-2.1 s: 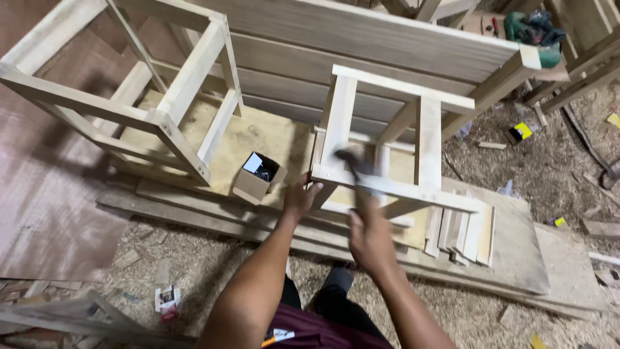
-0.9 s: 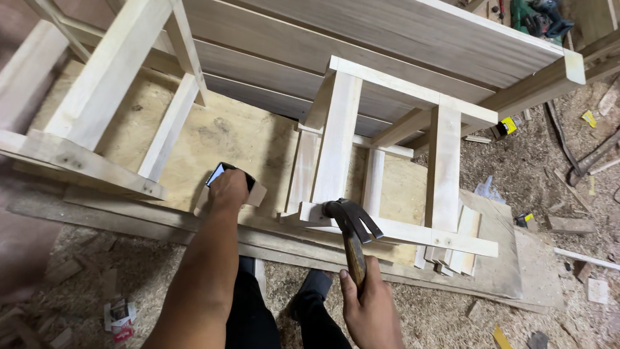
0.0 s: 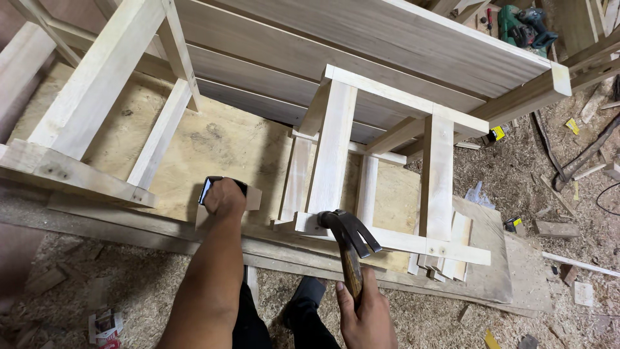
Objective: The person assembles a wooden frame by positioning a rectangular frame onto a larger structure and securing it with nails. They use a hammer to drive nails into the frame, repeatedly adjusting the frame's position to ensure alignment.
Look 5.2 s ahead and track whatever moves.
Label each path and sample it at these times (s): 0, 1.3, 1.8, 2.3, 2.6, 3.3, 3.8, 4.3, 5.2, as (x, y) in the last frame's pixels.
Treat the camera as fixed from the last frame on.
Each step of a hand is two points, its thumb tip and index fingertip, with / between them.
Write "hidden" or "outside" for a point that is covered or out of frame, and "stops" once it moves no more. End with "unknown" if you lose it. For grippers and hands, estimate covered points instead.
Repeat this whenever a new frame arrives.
claw hammer with wooden handle: (351, 262) (344, 256) (347, 258) (337, 235) (385, 225) (349, 227) (351, 228) (369, 237) (354, 238)
metal nail: hidden hidden hidden (251, 175) (259, 155) (332, 188) (340, 224) (339, 227) (339, 230)
left hand: (232, 193)/(231, 191) (235, 197)/(231, 193) (234, 193)/(232, 193) (246, 175)/(255, 166) (262, 154)/(265, 153) (317, 164)/(324, 162) (320, 193)/(325, 191) (321, 197)/(328, 197) (320, 196)/(323, 196)
right hand: (340, 282)/(351, 277) (337, 277)/(348, 263) (337, 280)/(349, 266) (333, 262)/(338, 259) (351, 258)/(357, 249) (343, 255)/(354, 253) (344, 257)/(353, 250) (360, 271)/(364, 267) (354, 269)/(363, 253)

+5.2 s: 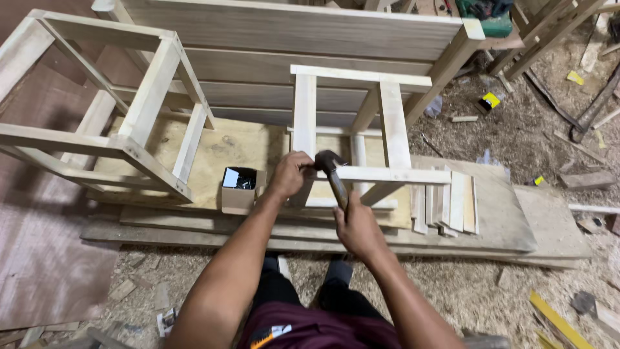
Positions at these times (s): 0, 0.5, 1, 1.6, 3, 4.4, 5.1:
claw hammer with wooden handle: (336, 184) (344, 189) (351, 200) (355, 205) (439, 188) hidden (341, 200)
left hand: (313, 168)/(315, 168) (300, 195)/(281, 169) (322, 194)/(314, 179) (324, 199)/(318, 186) (323, 198)/(321, 191) (328, 190)/(324, 184) (320, 189)/(321, 179)
right hand: (340, 206)/(347, 195) (342, 210)/(354, 209) (347, 221)/(357, 224) (350, 226)/(358, 232) (367, 226)/(377, 218) (363, 232)/(367, 224) (338, 224)/(348, 213)

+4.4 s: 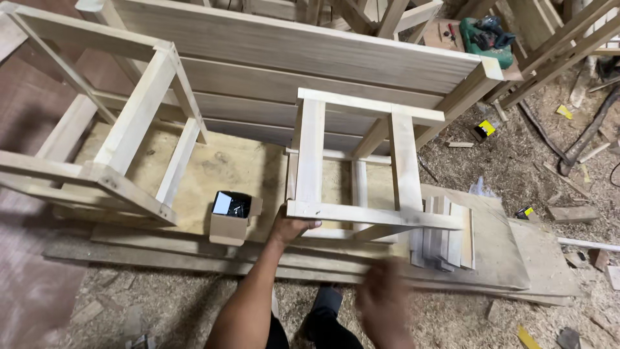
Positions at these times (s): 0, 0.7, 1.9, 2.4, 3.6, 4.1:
claw hammer with wooden handle: hidden (340, 235) (355, 191) (349, 121) (358, 125) (416, 153)
small wooden stool frame: (358, 167) (357, 169) (355, 175) (348, 178) (359, 209) (368, 213)
left hand: (326, 220)/(321, 212) (317, 218)/(318, 206) (332, 221)/(314, 221) (344, 227)/(341, 237) (334, 253)/(336, 258) (313, 204)/(300, 205)
right hand: (362, 271)/(365, 260) (336, 263)/(347, 249) (359, 215)/(368, 200) (361, 134)/(364, 127) (358, 142)/(361, 135) (406, 164)/(414, 158)

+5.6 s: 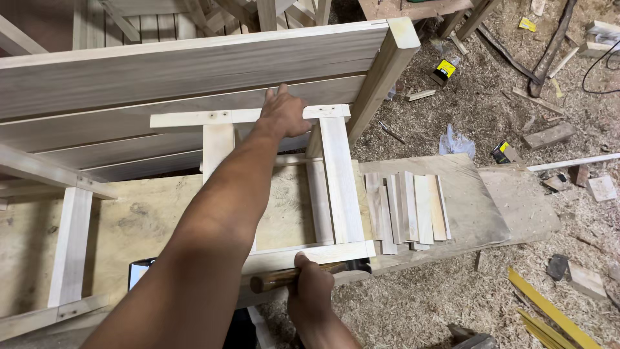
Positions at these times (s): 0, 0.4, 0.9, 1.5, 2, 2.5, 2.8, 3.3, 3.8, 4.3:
claw hammer with wooden handle: (308, 274) (314, 277) (355, 281) (377, 287) (390, 283) (400, 287) (392, 274) (474, 285) (401, 271) outside
left hand: (308, 128)/(300, 120) (308, 123)/(301, 103) (326, 193)/(340, 175) (353, 216)/(360, 212) (348, 219)/(357, 216) (349, 220)/(361, 218) (351, 221)/(362, 218) (354, 221)/(362, 217) (348, 213)/(357, 206) (329, 212)/(345, 188)
right hand: (302, 255)/(297, 258) (307, 257)/(300, 262) (340, 272)/(346, 272) (357, 295)/(362, 294) (375, 296)/(390, 269) (384, 304)/(404, 267) (377, 295)/(396, 263) (432, 317)/(451, 286) (391, 288)/(408, 258) outside

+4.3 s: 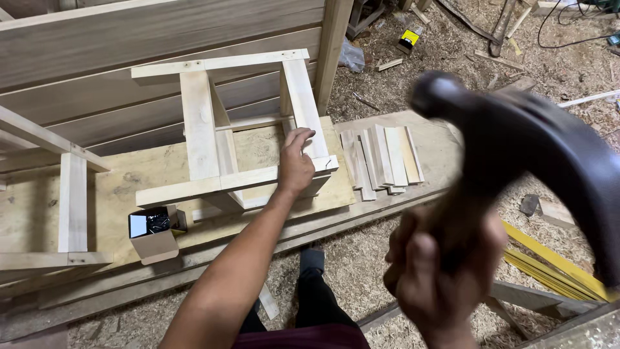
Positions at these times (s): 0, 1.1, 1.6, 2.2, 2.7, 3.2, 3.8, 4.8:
claw hammer with wooden handle: (470, 204) (369, 177) (353, 181) (341, 176) (341, 175) (342, 176) (342, 176) (300, 223)
left hand: (302, 156)/(313, 131) (309, 159)/(324, 147) (315, 182)/(315, 132) (311, 179)/(315, 132) (312, 180)/(315, 134) (312, 180)/(318, 136) (315, 181)/(321, 137) (310, 177)/(317, 139)
right hand: (411, 233)/(429, 201) (359, 181)/(365, 178) (340, 185)/(348, 174) (327, 183)/(335, 167) (328, 183)/(336, 167) (328, 183)/(335, 168) (329, 184)/(336, 169) (301, 241)/(305, 223)

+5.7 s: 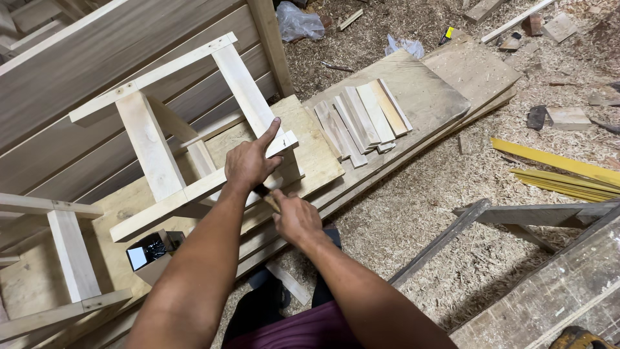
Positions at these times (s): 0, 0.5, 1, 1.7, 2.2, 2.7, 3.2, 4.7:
claw hammer with wooden handle: (274, 202) (276, 204) (275, 204) (321, 188) (321, 182) (285, 220) (280, 204) (313, 165)
left hand: (283, 163)/(278, 123) (284, 164)/(278, 122) (286, 163)/(274, 120) (287, 162)/(274, 119) (287, 163)/(275, 120) (287, 163)/(274, 119) (289, 163)/(275, 120) (297, 162)/(287, 119)
right hand: (276, 217)/(275, 194) (278, 218)/(278, 194) (278, 217)/(277, 193) (316, 187)/(313, 188) (316, 178)/(311, 183) (295, 237)/(291, 216) (281, 218)/(280, 192) (310, 170)/(319, 159)

